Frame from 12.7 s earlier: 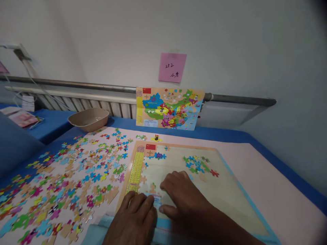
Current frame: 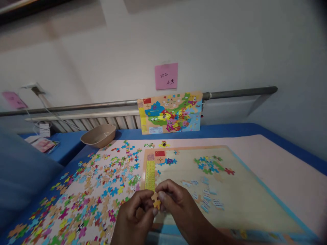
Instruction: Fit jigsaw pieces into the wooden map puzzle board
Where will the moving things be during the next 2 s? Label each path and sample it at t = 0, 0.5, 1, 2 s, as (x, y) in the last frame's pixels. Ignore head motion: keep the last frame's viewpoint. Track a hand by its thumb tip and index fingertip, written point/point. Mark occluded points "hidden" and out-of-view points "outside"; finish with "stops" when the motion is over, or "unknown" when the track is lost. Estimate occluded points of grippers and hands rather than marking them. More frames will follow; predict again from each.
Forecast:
orange jigsaw piece: (156, 201) (154, 196) (145, 194) (155, 203)
left hand: (155, 206)/(155, 196) (152, 198)/(152, 195) (147, 190)/(143, 190) (153, 198)/(153, 199)
right hand: (158, 193)/(156, 196) (155, 202)/(153, 198) (168, 177)/(165, 178) (161, 202)/(152, 199)

